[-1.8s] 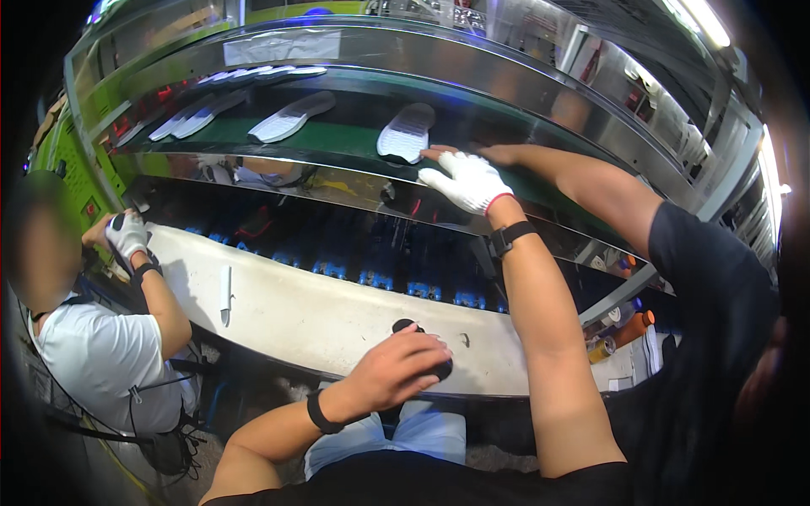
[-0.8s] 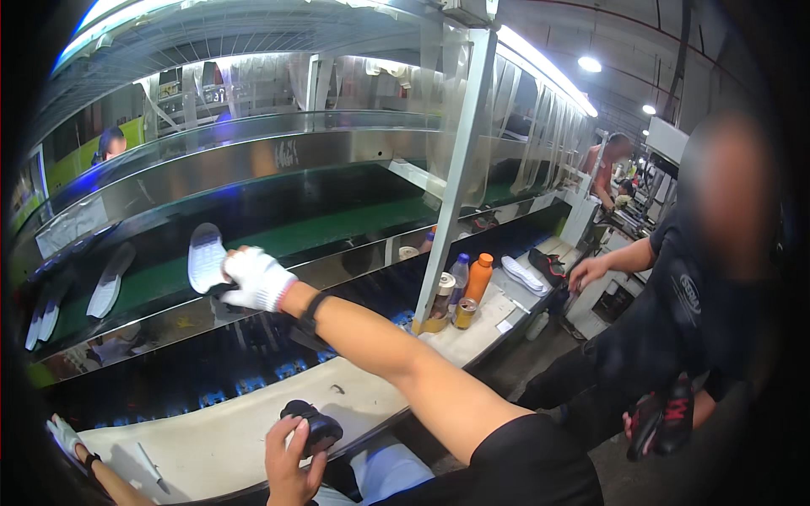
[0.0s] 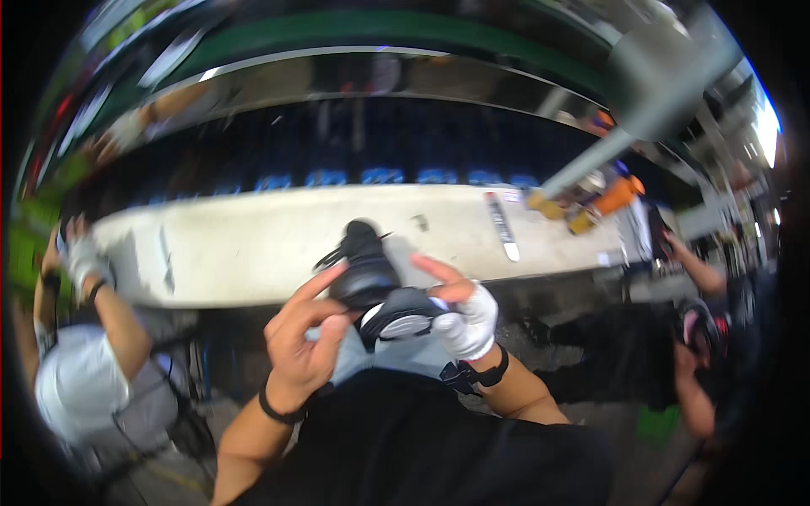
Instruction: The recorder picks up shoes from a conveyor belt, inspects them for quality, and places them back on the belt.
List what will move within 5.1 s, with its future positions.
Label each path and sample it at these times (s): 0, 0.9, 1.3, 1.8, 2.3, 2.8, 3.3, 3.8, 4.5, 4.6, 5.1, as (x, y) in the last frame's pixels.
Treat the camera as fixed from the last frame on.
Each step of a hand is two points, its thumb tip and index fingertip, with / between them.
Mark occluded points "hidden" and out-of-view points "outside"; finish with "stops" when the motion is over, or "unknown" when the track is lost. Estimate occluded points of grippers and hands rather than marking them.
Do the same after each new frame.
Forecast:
black shoe upper with red trim: (363, 266) (380, 265) (362, 269) (322, 284) (308, 295) (333, 288) (414, 274) (402, 283) (332, 230) (329, 226) (296, 218)
white and black shoe sole: (402, 319) (392, 309) (365, 312) (331, 323) (312, 326) (345, 329) (425, 313) (409, 328) (370, 213) (364, 206) (335, 208)
left hand: (341, 320)/(334, 315) (393, 330)/(353, 316) (355, 326)/(318, 313) (335, 361)/(307, 279) (276, 356)/(263, 283) (310, 370)/(310, 290) (418, 324)/(392, 300) (395, 326)/(373, 299) (338, 254)/(326, 179) (335, 256)/(326, 180) (296, 245)/(279, 190)
right hand: (436, 324)/(426, 304) (409, 332)/(429, 304) (365, 325)/(401, 305) (368, 329)/(372, 307) (353, 315)/(367, 296) (369, 316)/(384, 290) (426, 339)/(458, 269) (422, 347)/(445, 296) (357, 263)/(365, 143) (339, 245)/(345, 137) (333, 162)/(327, 136)

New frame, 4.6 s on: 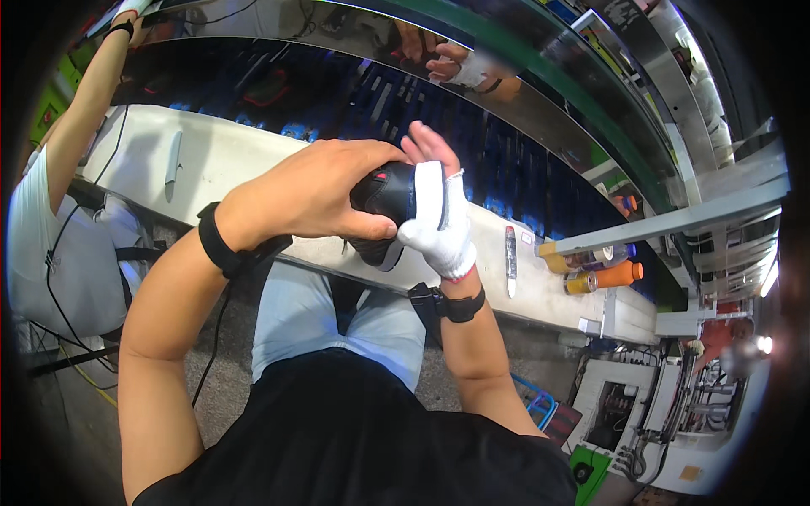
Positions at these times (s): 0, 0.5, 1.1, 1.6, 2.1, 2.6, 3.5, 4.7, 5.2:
black shoe upper with red trim: (385, 206) (350, 184) (448, 225) (447, 272) (390, 274) (336, 275) (382, 274) hidden hidden
white and black shoe sole: (427, 202) (391, 191) (475, 223) (468, 275) (406, 319) (319, 326) (376, 329) outside hidden
left hand: (380, 235)/(397, 163) (340, 209)/(341, 151) (422, 254)/(420, 202) (416, 291)/(423, 242) (354, 355)/(409, 273) (315, 337)/(324, 273) (370, 347)/(312, 209) (337, 213)/(337, 193) (343, 168)/(347, 148)
right hand: (393, 228)/(428, 133) (411, 150)/(409, 123) (486, 232)/(488, 198) (463, 291)/(474, 269) (389, 298)/(425, 285) (346, 318)/(363, 306) (390, 351)/(433, 272) (660, 3)/(665, 20) (503, 42)/(520, 55)

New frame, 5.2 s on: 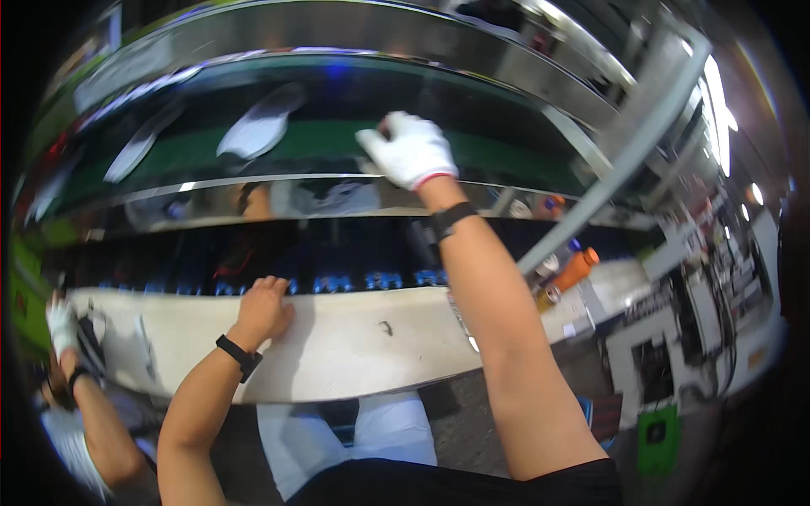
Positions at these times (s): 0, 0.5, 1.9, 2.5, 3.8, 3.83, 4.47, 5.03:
black shoe upper with red trim: (237, 257) hidden (346, 386) (366, 379) (319, 390) (317, 390) (295, 397) (291, 398)
white and black shoe sole: (259, 125) (259, 125) (445, 363) (384, 410) (318, 424) (315, 424) (297, 427) (294, 423)
left hand: (288, 308)/(284, 287) (280, 249)/(275, 213) (348, 400)/(338, 371) (376, 426)/(345, 416) (333, 451)/(291, 374) (330, 452)/(289, 378) (291, 453)/(251, 397) (296, 433)/(255, 397)
right hand: (364, 135)/(387, 135) (375, 124)/(381, 132) (470, 396)/(461, 336) (403, 425)/(407, 398) (355, 423)/(364, 404) (355, 422)/(366, 404) (328, 414)/(344, 398) (322, 404)/(324, 401)

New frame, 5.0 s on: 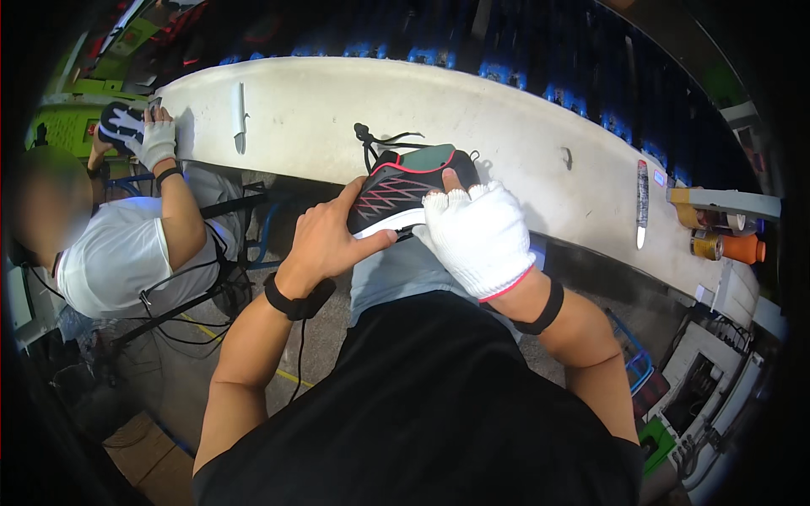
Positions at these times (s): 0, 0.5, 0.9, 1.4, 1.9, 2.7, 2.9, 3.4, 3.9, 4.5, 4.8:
black shoe upper with red trim: (405, 192) (512, 224) (560, 231) (557, 230) (549, 228) (474, 128) (475, 120) (599, 187) (611, 254) (466, 193) (431, 180)
white and black shoe sole: (395, 224) (489, 277) (560, 285) (557, 286) (543, 276) (564, 142) (550, 126) (634, 194) (630, 261) (444, 262) (404, 232)
left hand: (392, 237)/(358, 179) (467, 296)/(499, 219) (536, 284)/(517, 254) (523, 267)/(499, 237) (455, 208)/(475, 175) (462, 169)/(468, 66) (466, 157)/(469, 60) (554, 210)/(588, 138) (559, 249)/(603, 203) (421, 305)/(487, 173) (414, 263)/(421, 153)
right hand: (441, 213)/(445, 210) (501, 264)/(552, 222) (545, 314)/(619, 249) (553, 296)/(609, 262) (660, 294)/(643, 257) (605, 146)/(597, 78) (593, 120)/(582, 59) (673, 188)/(626, 101) (627, 268)/(649, 253) (472, 249)/(505, 228) (434, 244)/(466, 234)

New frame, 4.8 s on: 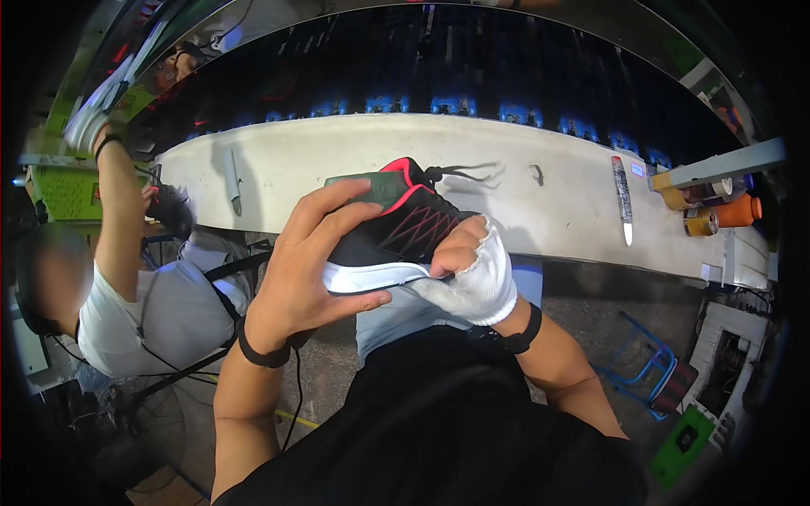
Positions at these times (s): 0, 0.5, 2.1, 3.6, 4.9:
white and black shoe sole: (377, 276) (401, 281) hidden hidden hidden
black shoe upper with red trim: hidden hidden hidden (438, 192) (475, 236)
white and black shoe sole: hidden hidden outside outside (479, 302)
left hand: (389, 302)/(377, 204) (397, 295)/(382, 215) (392, 193)/(387, 185) (446, 238)/(457, 173) (461, 315)/(423, 285)
right hand: (412, 283)/(437, 269) (440, 241)/(444, 189) unknown

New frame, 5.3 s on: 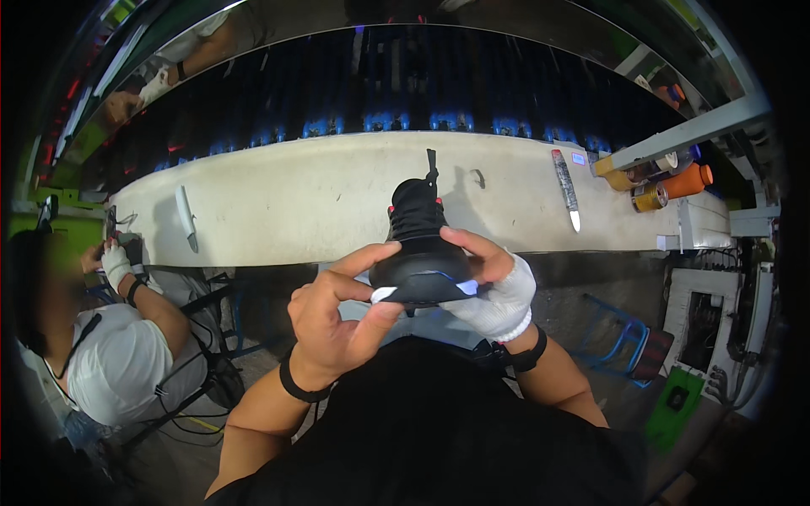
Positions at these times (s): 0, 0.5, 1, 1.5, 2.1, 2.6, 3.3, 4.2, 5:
black shoe upper with red trim: (419, 243) (380, 245) (338, 254) (339, 261) (464, 258) (463, 255) (455, 259) (351, 203) (515, 233)
white and black shoe sole: (424, 290) (387, 291) (348, 288) (347, 293) (470, 308) (474, 318) (449, 307) (392, 209) (505, 260)
left hand: (401, 299)/(364, 294) (385, 312)/(362, 239) (312, 313)/(284, 232) (332, 307)/(288, 248) (457, 312)/(438, 270) (451, 321)/(440, 306) (389, 271)/(391, 249) (345, 235)/(331, 152) (470, 247)/(483, 169)
right hand: (435, 301)/(476, 285) (396, 304)/(420, 280) (382, 289)/(398, 266) (367, 288)/(372, 273) (457, 380)/(517, 285) (476, 342)/(513, 270) (539, 274)/(540, 270) (483, 158)/(457, 106) (533, 163)/(508, 120)

